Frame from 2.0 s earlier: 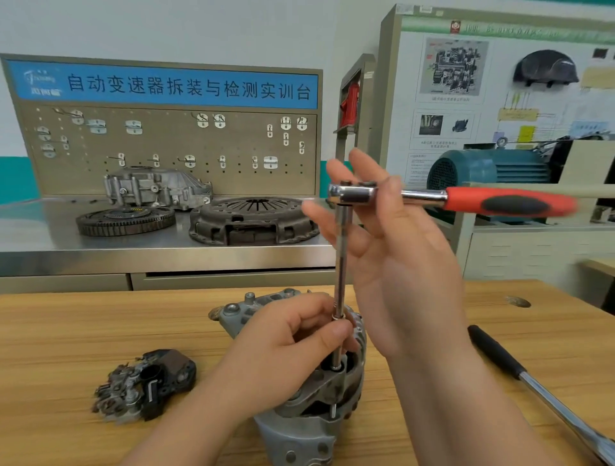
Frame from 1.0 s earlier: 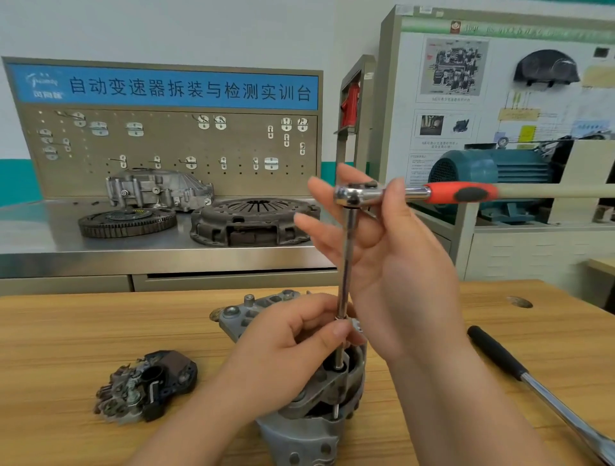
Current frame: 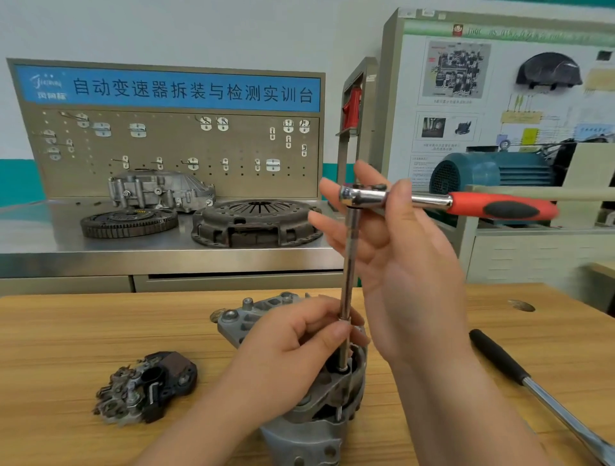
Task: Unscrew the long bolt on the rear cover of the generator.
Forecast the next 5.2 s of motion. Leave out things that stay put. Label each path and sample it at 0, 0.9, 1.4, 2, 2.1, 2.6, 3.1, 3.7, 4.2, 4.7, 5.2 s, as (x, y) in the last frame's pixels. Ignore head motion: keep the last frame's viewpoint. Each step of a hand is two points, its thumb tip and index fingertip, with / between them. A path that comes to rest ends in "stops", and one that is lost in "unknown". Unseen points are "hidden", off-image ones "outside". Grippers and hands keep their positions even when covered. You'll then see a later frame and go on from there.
left hand: (346, 320)/(364, 318) (349, 323)/(368, 315) (345, 326)/(365, 323) (353, 322)/(363, 323) (353, 325)/(358, 323) (345, 328)/(357, 326) (342, 333)/(353, 324) (347, 326)/(361, 321) (351, 321)/(360, 325) (349, 321)/(361, 320) (347, 325)/(362, 315)
right hand: (397, 176)/(351, 167) (403, 185)/(347, 172) (399, 185)/(349, 158) (364, 181)/(344, 147) (335, 193)/(326, 141) (353, 186)/(324, 178) (348, 198)/(342, 155) (356, 184)/(337, 150) (376, 175)/(338, 164) (373, 182)/(345, 158) (379, 179)/(342, 161)

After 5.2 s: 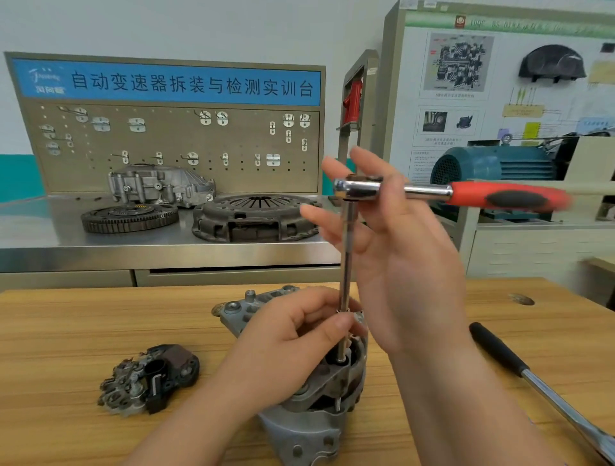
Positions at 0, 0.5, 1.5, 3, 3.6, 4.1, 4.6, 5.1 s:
left hand: (348, 317)/(363, 308) (350, 318)/(368, 308) (354, 316)/(370, 310) (354, 311)/(380, 312) (343, 320)/(358, 324) (343, 317)/(359, 316) (349, 318)/(359, 318) (348, 311)/(362, 314)
right hand: (380, 170)/(343, 153) (394, 169)/(352, 154) (393, 171)/(343, 163) (404, 176)/(346, 159) (372, 177)/(355, 146) (360, 180)/(353, 153) (368, 177)/(349, 150) (361, 183)/(351, 144)

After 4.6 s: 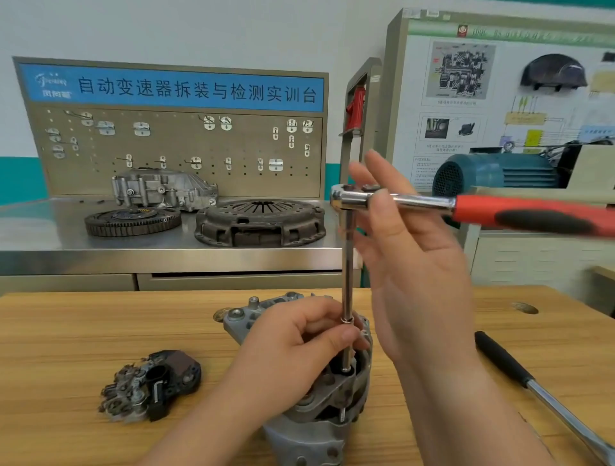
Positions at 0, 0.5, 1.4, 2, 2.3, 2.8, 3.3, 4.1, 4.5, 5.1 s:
ratchet wrench with red handle and extension: (371, 200) (375, 200) (383, 198) (378, 199) (385, 200) (361, 185) (357, 162) (248, 94) (277, 123) (262, 107)
long steel bolt: (343, 414) (343, 414) (343, 414) (343, 414) (343, 414) (343, 414) (349, 384) (348, 384) (447, 410) (459, 456)
left hand: (354, 327)/(364, 327) (353, 320)/(367, 323) (355, 326)/(376, 319) (359, 330)/(376, 319) (361, 325)/(380, 306) (345, 314)/(364, 323) (344, 294)/(364, 298) (264, 190)/(283, 200) (298, 234)/(322, 248) (297, 241)/(316, 250)
right hand: (376, 187)/(357, 160) (370, 193)/(359, 155) (406, 183)/(350, 168) (393, 176)/(359, 155) (409, 176)/(353, 164) (389, 181)/(322, 199) (335, 376)/(346, 373) (331, 339)/(313, 371) (417, 372)/(419, 381) (422, 363)/(415, 356)

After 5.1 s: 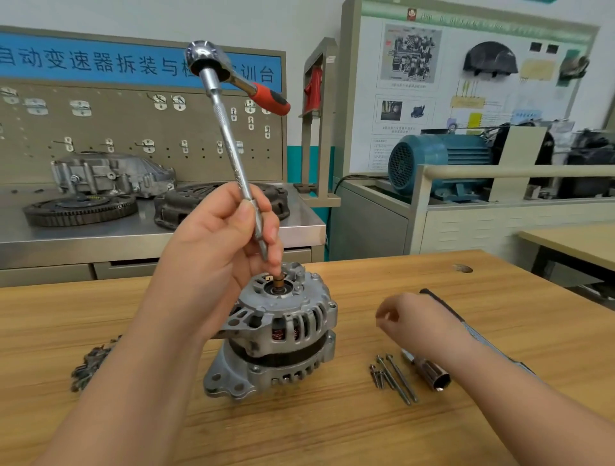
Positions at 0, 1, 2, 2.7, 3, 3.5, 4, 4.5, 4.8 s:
ratchet wrench with red handle and extension: (219, 85) (192, 121) (284, 187) (289, 187) (310, 182) (313, 183) (323, 181) (327, 181) (330, 190)
grey metal generator: (278, 331) (267, 333) (292, 346) stops
left hand: (259, 207)/(275, 213) (233, 230)/(236, 226) (303, 285)/(311, 282) (304, 286)/(322, 279) (305, 293)/(323, 280) (309, 293)/(322, 296) (319, 290)/(336, 291) (323, 285)/(342, 289) (323, 290)/(330, 294)
right hand: (375, 315)/(370, 311) (320, 324)/(316, 331) (344, 300)/(340, 298) (315, 162)/(264, 168) (306, 170)/(307, 172) (319, 159)/(290, 165) (329, 160)/(310, 138) (342, 159)/(306, 142) (298, 173)/(304, 136)

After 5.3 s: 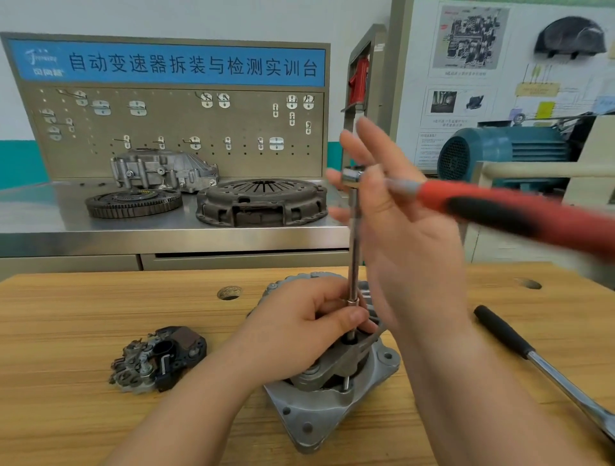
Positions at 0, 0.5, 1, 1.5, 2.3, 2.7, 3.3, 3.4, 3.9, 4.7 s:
ratchet wrench with red handle and extension: (377, 182) (377, 180) (384, 178) (380, 179) (385, 177) (378, 176) (381, 178) (373, 180) (383, 177) (388, 175)
left hand: (360, 306)/(383, 305) (365, 306)/(383, 305) (364, 307)/(385, 306) (365, 307)/(373, 317) (357, 309)/(377, 312) (359, 307)/(375, 305) (355, 312)/(372, 309) (353, 313)/(370, 307) (356, 311)/(376, 308) (356, 303)/(379, 297)
right hand: (364, 161)/(354, 122) (391, 155)/(357, 136) (406, 152)/(354, 142) (404, 161)/(344, 154) (405, 153)/(358, 137) (387, 153)/(357, 129) (397, 155)/(354, 142) (373, 161)/(363, 124) (412, 159)/(347, 145) (421, 153)/(358, 140)

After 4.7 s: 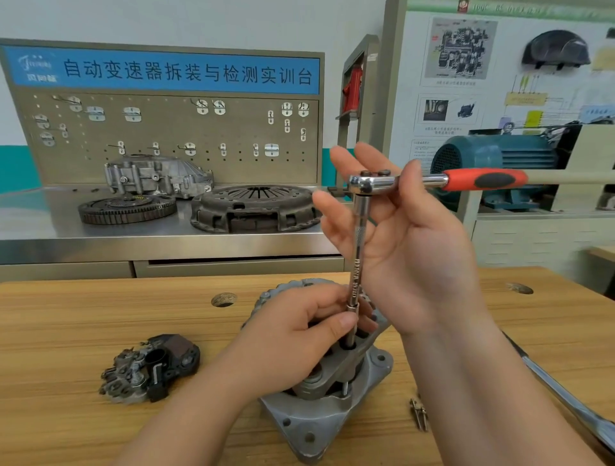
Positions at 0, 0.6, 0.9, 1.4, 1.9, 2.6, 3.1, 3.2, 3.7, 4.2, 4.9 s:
ratchet wrench with red handle and extension: (380, 184) (369, 184) (370, 188) (369, 182) (373, 182) (379, 189) (370, 186) (375, 185) (374, 183) (369, 186) (364, 185)
left hand: (350, 309)/(373, 304) (347, 311)/(362, 307) (346, 311)/(361, 307) (357, 314)/(369, 305) (352, 308)/(368, 301) (350, 311)/(369, 302) (352, 313)/(362, 310) (351, 308)/(369, 301) (355, 305)/(367, 303) (346, 309)/(365, 299) (345, 313)/(365, 309)
right hand: (411, 163)/(350, 150) (385, 165)/(341, 153) (349, 182)/(356, 137) (376, 161)/(356, 131) (398, 168)/(344, 145) (355, 183)/(350, 132) (364, 170)/(354, 136) (397, 168)/(349, 156) (400, 159)/(348, 148) (396, 165)/(341, 147) (367, 167)/(354, 136)

